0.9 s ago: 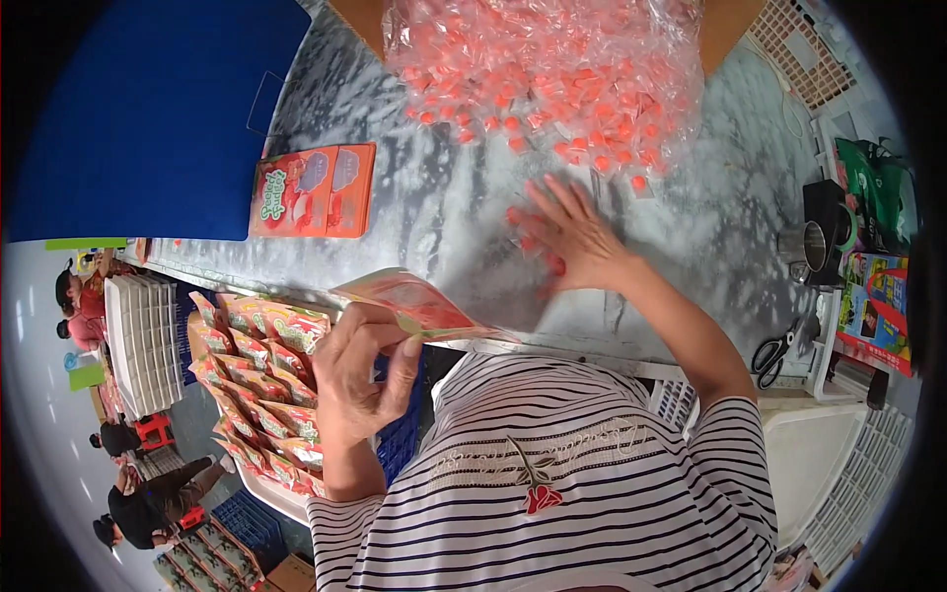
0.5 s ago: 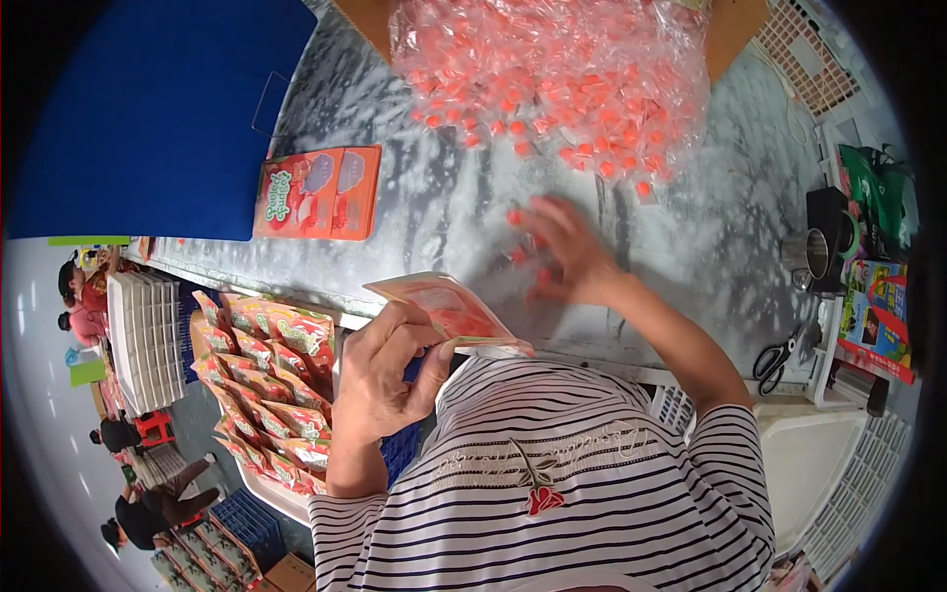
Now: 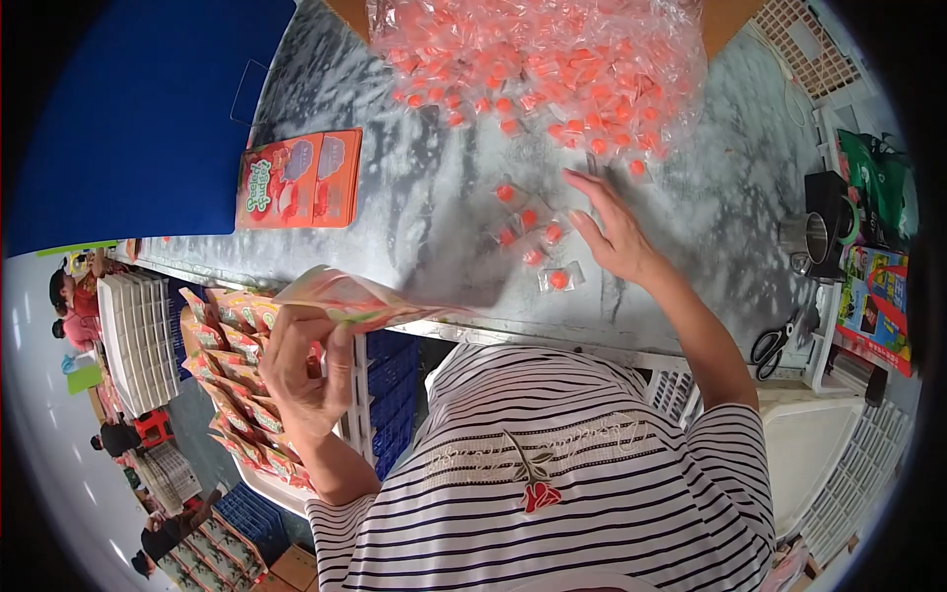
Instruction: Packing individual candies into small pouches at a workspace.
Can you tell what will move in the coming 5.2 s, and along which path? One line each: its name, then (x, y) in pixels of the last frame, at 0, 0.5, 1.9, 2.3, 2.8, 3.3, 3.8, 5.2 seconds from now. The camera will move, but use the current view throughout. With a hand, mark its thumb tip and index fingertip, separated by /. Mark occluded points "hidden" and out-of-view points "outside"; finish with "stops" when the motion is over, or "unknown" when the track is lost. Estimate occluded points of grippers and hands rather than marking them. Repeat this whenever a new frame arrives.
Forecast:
orange printed candy pouch: (360, 302) (356, 296) (527, 274) (439, 257) (364, 265) (361, 277) (365, 274) (375, 269)
handful of wrapped red candies: hidden hidden hidden hidden (552, 212) (552, 212) (539, 221) (569, 225)
left hand: (343, 324)/(335, 327) (349, 319)/(336, 323) (537, 297)/(538, 282) (421, 290)/(414, 290) (335, 286)/(328, 291) (328, 297)/(322, 304) (333, 292)/(327, 298) (345, 289)/(336, 295)
right hand: (572, 219)/(568, 175) (536, 310)/(509, 253) (489, 245)/(507, 263) (588, 145)/(586, 123) (637, 192)/(630, 178) (594, 209)/(590, 195) (515, 234)/(514, 211) (557, 242)/(554, 174)

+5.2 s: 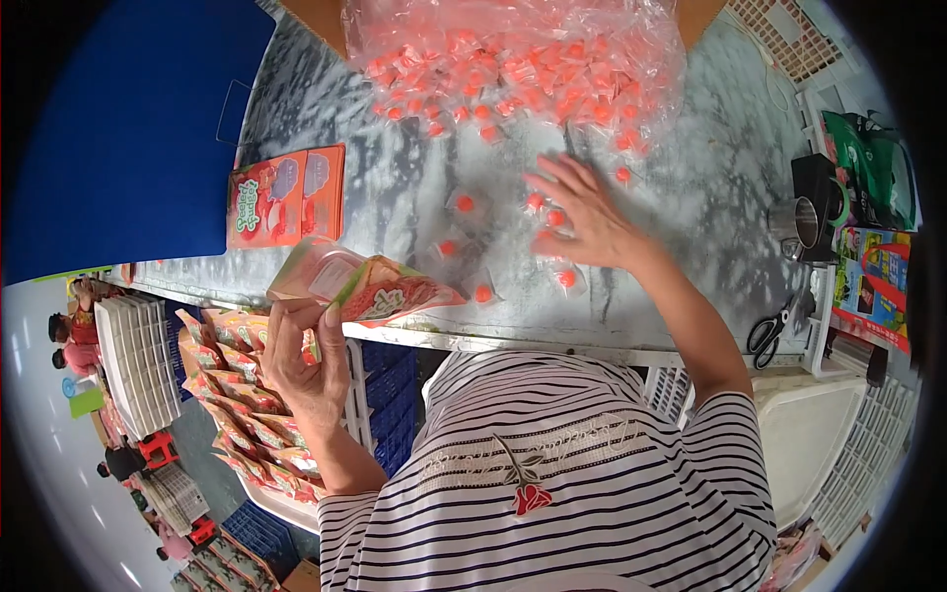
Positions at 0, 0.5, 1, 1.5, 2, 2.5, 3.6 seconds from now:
orange printed candy pouch: (360, 286) (353, 303) (419, 245) (476, 263) (475, 254) (468, 275) (472, 311)
handful of wrapped red candies: (553, 226) (560, 249) (608, 184) (530, 158) hidden hidden hidden
left hand: (331, 307)/(324, 313) (337, 330)/(330, 339) (406, 260)/(397, 259) (471, 288)/(467, 279) (484, 313)/(481, 301) (487, 328)/(483, 308) (423, 297)/(464, 282)
right hand: (541, 245)/(534, 178) (558, 256)/(552, 235) (579, 184)/(581, 176) (470, 189)/(459, 161) (485, 302)/(480, 281) (513, 350)/(512, 295) (505, 305)/(495, 256)

